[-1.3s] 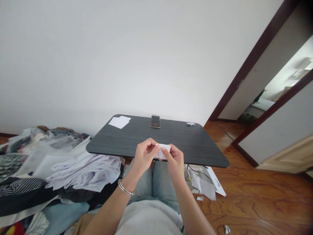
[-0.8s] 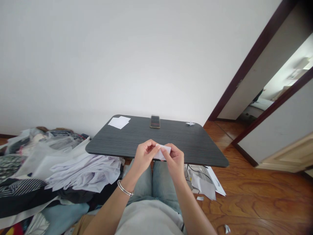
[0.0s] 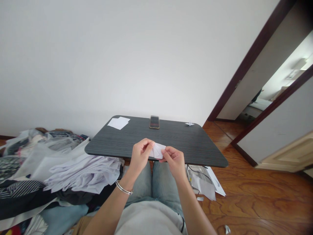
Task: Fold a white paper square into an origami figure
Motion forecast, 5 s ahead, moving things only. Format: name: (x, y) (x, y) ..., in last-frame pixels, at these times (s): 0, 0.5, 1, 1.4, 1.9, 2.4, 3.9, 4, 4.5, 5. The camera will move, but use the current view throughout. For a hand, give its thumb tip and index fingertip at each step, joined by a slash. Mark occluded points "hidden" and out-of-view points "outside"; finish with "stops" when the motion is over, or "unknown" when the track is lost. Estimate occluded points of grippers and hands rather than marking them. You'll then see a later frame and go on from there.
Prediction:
folded white origami paper: (157, 151) (158, 149) (160, 146) (162, 146) (158, 151) (158, 153) (160, 146) (160, 147) (159, 147) (159, 144)
left hand: (155, 143)/(155, 150) (154, 142)/(154, 148) (153, 141)/(157, 147) (162, 148)/(159, 152) (160, 146)/(155, 154) (163, 149)/(158, 154) (155, 151)/(154, 143) (155, 153)/(156, 147) (157, 155)/(157, 155) (156, 148)/(154, 152)
right hand: (161, 150)/(160, 153) (160, 149)/(158, 151) (165, 146)/(165, 154) (166, 145)/(167, 151) (163, 147)/(164, 153) (164, 146)/(164, 153) (165, 151)/(166, 152) (166, 152)/(166, 152) (162, 155)/(163, 156) (162, 152)/(164, 152)

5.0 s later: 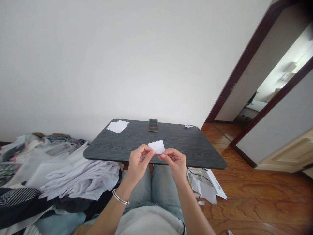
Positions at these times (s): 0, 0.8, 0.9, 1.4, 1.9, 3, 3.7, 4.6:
left hand: (154, 151)/(153, 155) (153, 149)/(151, 153) (153, 149)/(151, 153) (154, 150)/(153, 155) (154, 149)/(152, 154) (154, 148)/(151, 153) (156, 149)/(151, 154) (155, 149)/(149, 143)

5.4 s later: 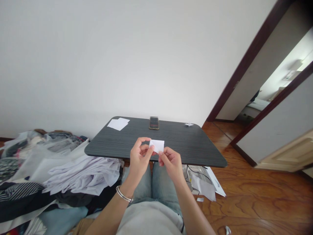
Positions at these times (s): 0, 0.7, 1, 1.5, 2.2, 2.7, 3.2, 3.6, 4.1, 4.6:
left hand: (156, 146)/(150, 141) (153, 146)/(150, 140) (157, 151)/(152, 136) (157, 150)/(156, 144) (153, 147)/(151, 151) (153, 146)/(150, 151) (152, 145)/(150, 142) (157, 154)/(154, 141) (156, 154)/(154, 141) (153, 153)/(153, 141)

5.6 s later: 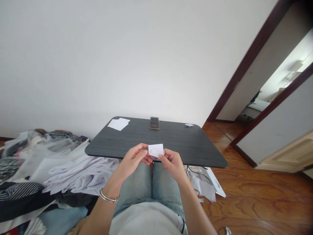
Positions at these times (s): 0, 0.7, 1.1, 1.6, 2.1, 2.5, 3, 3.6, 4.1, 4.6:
left hand: (151, 151)/(153, 150) (156, 153)/(151, 156) (157, 151)/(152, 155) (156, 151)/(153, 154) (156, 151)/(153, 155) (154, 149)/(153, 154) (153, 149)/(155, 156) (157, 149)/(156, 155) (154, 147)/(154, 158) (155, 149)/(155, 155)

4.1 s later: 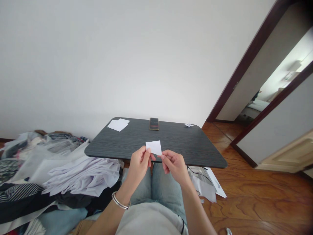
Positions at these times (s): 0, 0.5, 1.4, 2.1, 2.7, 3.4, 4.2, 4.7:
folded white origami paper: (154, 148) (153, 146) (156, 147) (154, 151) (156, 156) (155, 157) (155, 153) (154, 153)
left hand: (153, 147)/(153, 158) (154, 149)/(154, 156) (152, 151)/(152, 155) (155, 153)/(153, 149) (154, 155)/(155, 156) (155, 154)/(156, 153) (157, 151)/(154, 151) (156, 151)/(155, 150)
right hand: (161, 155)/(159, 160) (159, 153)/(159, 159) (162, 153)/(162, 159) (160, 151)/(160, 151) (166, 148)/(161, 156) (161, 153)/(161, 162) (166, 149)/(160, 160) (162, 152)/(160, 160)

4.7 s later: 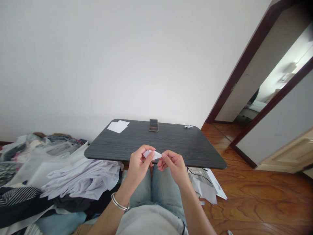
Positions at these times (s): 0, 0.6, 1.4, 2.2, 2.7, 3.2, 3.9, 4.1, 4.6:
left hand: (156, 152)/(155, 151) (154, 152)/(155, 151) (156, 151)/(155, 151) (156, 153)/(152, 151) (155, 151)/(151, 148) (154, 151)/(150, 147) (156, 154)/(154, 146) (155, 153)/(155, 144) (154, 151)/(150, 144)
right hand: (162, 153)/(160, 162) (162, 152)/(159, 161) (159, 154)/(160, 161) (160, 156)/(160, 162) (159, 155)/(159, 162) (158, 156)/(159, 163) (163, 151)/(163, 158) (164, 151)/(164, 157) (155, 158)/(156, 164)

